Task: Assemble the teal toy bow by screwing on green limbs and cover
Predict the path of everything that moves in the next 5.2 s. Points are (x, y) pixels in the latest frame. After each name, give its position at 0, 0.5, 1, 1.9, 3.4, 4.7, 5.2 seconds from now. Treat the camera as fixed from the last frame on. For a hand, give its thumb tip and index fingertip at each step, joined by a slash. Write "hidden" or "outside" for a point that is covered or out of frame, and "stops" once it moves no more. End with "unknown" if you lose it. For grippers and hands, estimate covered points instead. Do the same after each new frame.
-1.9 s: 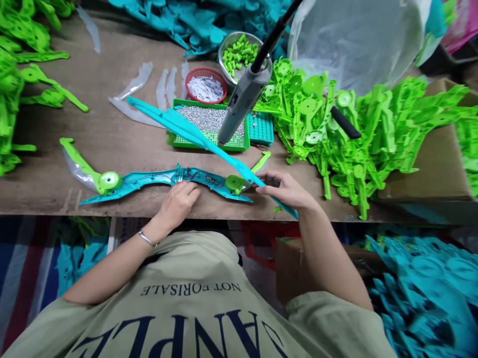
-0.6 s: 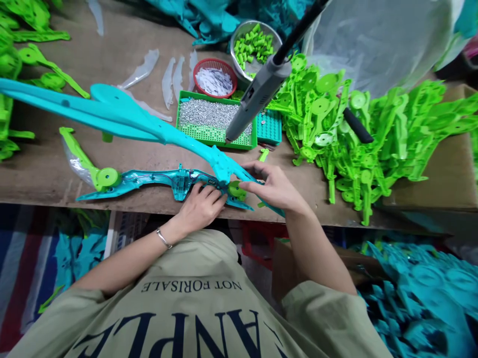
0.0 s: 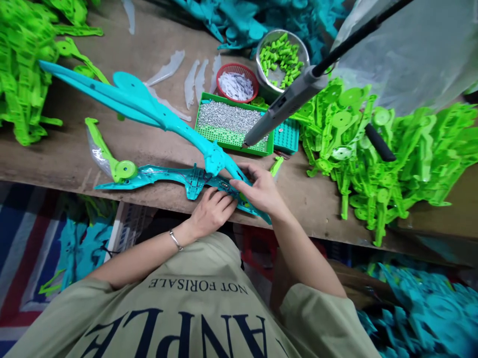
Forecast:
teal bow cover shell: (190, 135) (196, 150) (191, 169) (193, 177) stops
left hand: (232, 205)/(237, 201) (231, 205)/(236, 201) (231, 207)/(235, 205) (223, 224)/(232, 218) (124, 159)/(104, 125) (124, 183)/(121, 177) (144, 182)/(162, 158)
right hand: (231, 181)/(230, 166) (231, 183)/(231, 169) (224, 186)/(223, 171) (218, 186)/(218, 173) (215, 190)/(213, 176) stops

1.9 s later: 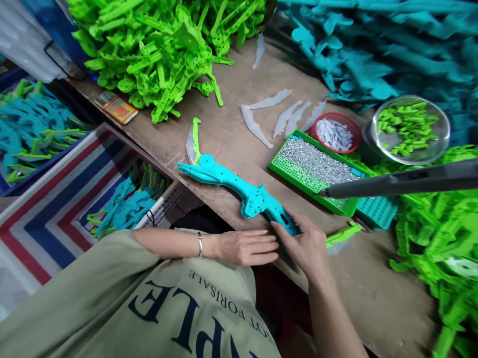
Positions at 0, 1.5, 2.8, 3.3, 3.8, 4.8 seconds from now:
left hand: (262, 257)/(274, 258) (207, 157)/(207, 125) (196, 174)/(195, 168) (212, 181)/(234, 169) unknown

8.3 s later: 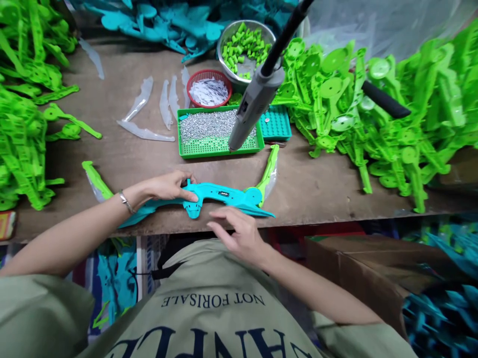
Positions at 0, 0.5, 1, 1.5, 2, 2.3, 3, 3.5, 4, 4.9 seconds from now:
teal bow cover shell: (196, 195) (199, 195) (193, 195) (191, 196) (203, 197) (202, 197) (197, 196) (194, 199) (172, 189) (192, 201)
teal bow body with green limbs: (194, 203) (197, 202) (190, 199) (191, 202) (203, 203) (201, 203) (198, 202) (197, 205) (175, 194) (195, 207)
left hand: (199, 200)/(196, 189) (202, 199)/(198, 189) (245, 180)/(225, 189) (242, 183)/(222, 193) (252, 213)/(235, 226) (258, 213)/(248, 213) (260, 208)/(250, 209) (263, 207)/(252, 202) (247, 218)/(243, 208) (159, 212)/(160, 209)
right hand: (208, 222)/(205, 212) (192, 204)/(192, 204) (189, 203)/(187, 204) (282, 187)/(273, 193) (262, 201)/(266, 198) (262, 203)/(263, 199) (268, 222)/(276, 235) (168, 177)/(182, 179) (160, 183)/(183, 186) (194, 191)/(208, 196)

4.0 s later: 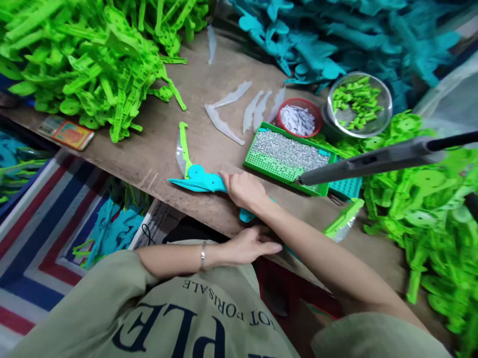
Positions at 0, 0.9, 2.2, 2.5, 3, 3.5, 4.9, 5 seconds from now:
teal bow cover shell: (223, 184) (237, 206) (261, 208) (261, 206) (262, 202) (263, 197) (254, 204) (255, 205)
teal bow body with green limbs: (222, 190) (236, 212) (263, 214) (263, 213) (263, 208) (263, 204) (254, 211) (256, 213)
left hand: (289, 253)/(281, 240) (211, 200)/(207, 196) (201, 214)/(208, 184) (201, 213)/(202, 210) (203, 197)/(195, 204) (200, 183)/(196, 183) (203, 185)/(189, 182) (204, 187)/(190, 183)
right hand: (216, 174)/(226, 185) (239, 197)/(246, 207) (216, 193)/(223, 206) (217, 188)/(225, 202) (214, 173)/(222, 187) (214, 164)/(219, 177) (262, 205)/(266, 205) (263, 207)/(266, 205)

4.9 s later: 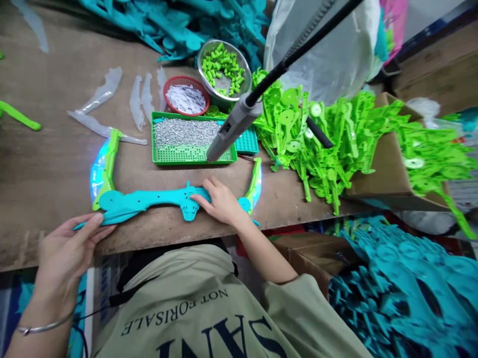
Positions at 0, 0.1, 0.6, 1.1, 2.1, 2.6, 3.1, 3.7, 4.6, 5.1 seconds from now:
teal bow cover shell: (183, 199) (185, 200) (188, 199) (188, 199) (179, 208) (158, 214) (163, 209) (170, 206) (165, 214) (168, 211)
teal bow body with green limbs: (187, 206) (189, 207) (191, 206) (191, 205) (182, 214) (162, 219) (167, 215) (174, 212) (167, 220) (171, 216)
gray electric screwdriver: (233, 126) (233, 126) (235, 123) (219, 117) (86, 198) (80, 200) (74, 202) (68, 203) (19, 230) (48, 215)
left hand: (110, 215)/(97, 218) (112, 216)/(100, 218) (101, 218)/(104, 218) (102, 219)/(107, 222) (90, 223)/(109, 222) (90, 224)/(108, 225) (91, 223)/(107, 226) (109, 226)/(112, 216) (93, 232)/(99, 230) (103, 232)/(89, 216)
right hand: (191, 195)/(198, 192) (192, 197)/(198, 192) (200, 136)/(214, 112) (187, 118)/(195, 117) (64, 214)/(75, 193) unknown

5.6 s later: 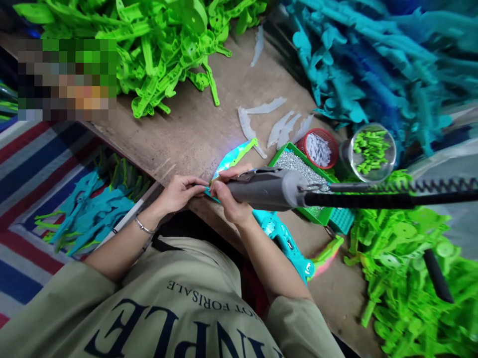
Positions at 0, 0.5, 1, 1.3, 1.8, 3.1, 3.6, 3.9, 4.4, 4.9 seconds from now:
teal bow cover shell: (264, 223) (270, 220) (279, 227) (248, 208) (241, 199) (248, 211) (248, 211) (246, 212) (255, 216) (249, 206)
teal bow body with green limbs: (266, 230) (270, 228) (276, 234) (244, 211) (238, 203) (244, 217) (245, 217) (243, 218) (252, 222) (246, 210)
gray electric screwdriver: (276, 189) (257, 184) (401, 216) (381, 206) (380, 202) outside outside (387, 338) outside (407, 230)
left hand: (209, 188)/(208, 188) (209, 188)/(204, 187) (256, 229)/(269, 208) (268, 240)/(283, 217) (263, 227)/(275, 209) (285, 273)/(304, 247) (292, 273)/(300, 247) (289, 270)/(299, 247) (287, 268)/(301, 242) (274, 234)/(280, 220)

